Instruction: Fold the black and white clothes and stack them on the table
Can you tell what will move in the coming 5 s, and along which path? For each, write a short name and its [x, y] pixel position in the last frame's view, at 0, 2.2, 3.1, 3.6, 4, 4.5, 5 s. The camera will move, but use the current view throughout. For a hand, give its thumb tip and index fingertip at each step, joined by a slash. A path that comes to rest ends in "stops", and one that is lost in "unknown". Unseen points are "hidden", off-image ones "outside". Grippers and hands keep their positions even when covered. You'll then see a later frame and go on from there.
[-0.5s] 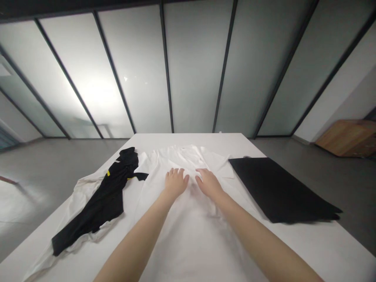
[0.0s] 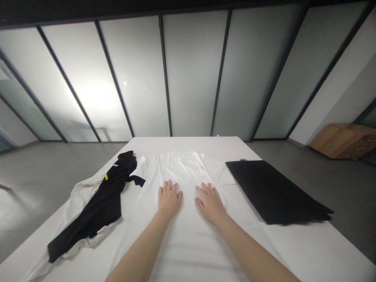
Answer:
white T-shirt: [191, 213] hidden [192, 210] [193, 208] [194, 209] [193, 217] [192, 224]
left hand: [179, 192]/[176, 184] [178, 185]/[173, 176] [180, 181]/[174, 173] [171, 178]/[167, 172] [177, 180]/[177, 176] [181, 203]/[177, 191] [188, 205]/[181, 191]

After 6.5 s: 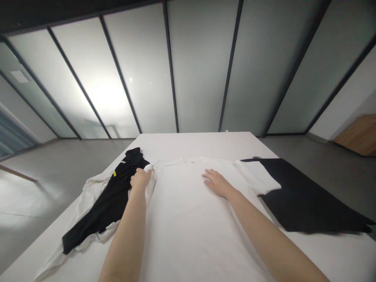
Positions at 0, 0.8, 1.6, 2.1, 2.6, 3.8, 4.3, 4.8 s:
left hand: [150, 171]/[142, 172] [141, 166]/[137, 166] [169, 175]/[167, 170] [173, 177]/[168, 170] [173, 177]/[169, 170] unknown
right hand: [206, 180]/[202, 175] [211, 175]/[211, 168] [211, 175]/[211, 168] [211, 176]/[211, 169] [212, 176]/[211, 169] [200, 185]/[203, 174] [199, 173]/[201, 166] [231, 166]/[231, 163]

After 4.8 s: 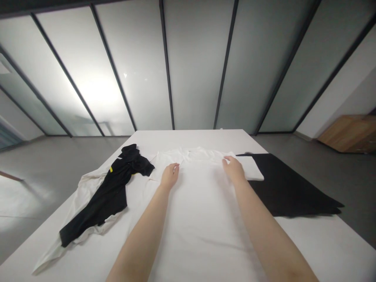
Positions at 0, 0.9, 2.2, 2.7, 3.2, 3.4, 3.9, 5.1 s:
white T-shirt: [193, 204] [196, 204] [194, 206] [196, 208] [194, 213] [193, 212] stops
left hand: [177, 167]/[179, 165] [180, 171]/[182, 171] [184, 177]/[187, 175] [188, 184]/[190, 178] [191, 192]/[188, 184] [192, 184]/[187, 182] [192, 184]/[188, 181] [187, 186]/[181, 176]
right hand: [225, 161]/[225, 159] [245, 156]/[246, 155] [209, 166]/[212, 160] [210, 177]/[207, 170] [210, 178]/[208, 172] [218, 160]/[220, 158] [220, 156]/[222, 155] [218, 161]/[214, 158]

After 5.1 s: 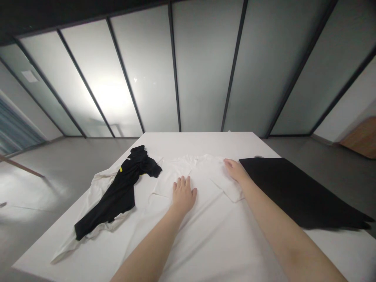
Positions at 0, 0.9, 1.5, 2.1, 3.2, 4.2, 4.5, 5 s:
white T-shirt: [200, 214] [201, 215] [199, 212] [199, 206] stops
left hand: [194, 189]/[188, 178] [194, 190]/[186, 178] [179, 179]/[172, 171] [167, 165]/[171, 165] [165, 169]/[163, 166] [188, 180]/[178, 170] [194, 185]/[187, 174] [186, 177]/[181, 170]
right hand: [225, 164]/[221, 161] [228, 184]/[227, 176] [216, 186]/[218, 175] [229, 166]/[225, 164] [223, 176]/[223, 169] [204, 188]/[209, 177] [198, 192]/[199, 180] [217, 175]/[218, 167]

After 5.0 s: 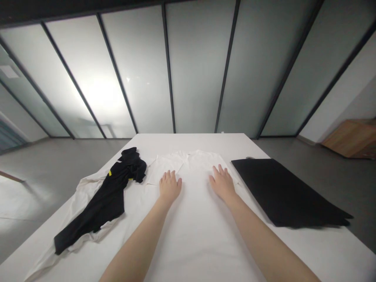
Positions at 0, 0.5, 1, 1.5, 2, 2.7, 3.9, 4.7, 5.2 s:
white T-shirt: [190, 208] [188, 208] [189, 207] [190, 208] [190, 211] [189, 212] [190, 213] [189, 210] [189, 196]
right hand: [209, 177]/[211, 169] [212, 164]/[208, 159] [208, 167]/[209, 161] [201, 183]/[202, 174] [204, 195]/[204, 185] [204, 211]/[206, 197] [205, 210]/[205, 197] [202, 198]/[207, 186] [199, 173]/[202, 167]

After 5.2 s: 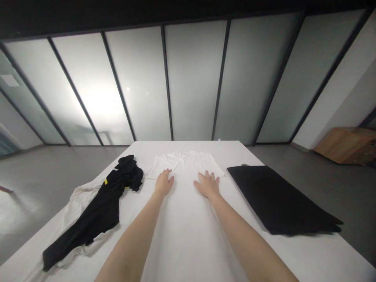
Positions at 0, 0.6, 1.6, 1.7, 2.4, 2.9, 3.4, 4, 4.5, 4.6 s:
white T-shirt: [186, 204] [186, 204] [185, 207] [185, 206] [185, 196] stops
left hand: [172, 175]/[171, 170] [138, 183]/[147, 177] [166, 204]/[157, 192] [166, 202]/[158, 190] [168, 180]/[162, 172] [155, 186]/[159, 184] [172, 211]/[172, 198] [187, 222]/[184, 205] [155, 206]/[149, 196] [153, 206]/[146, 196]
right hand: [196, 180]/[199, 174] [236, 173]/[224, 167] [210, 204]/[211, 193] [209, 198]/[211, 189] [201, 178]/[206, 171] [215, 178]/[210, 176] [206, 211]/[203, 198] [195, 231]/[192, 212] [220, 218]/[217, 202] [222, 217]/[219, 202]

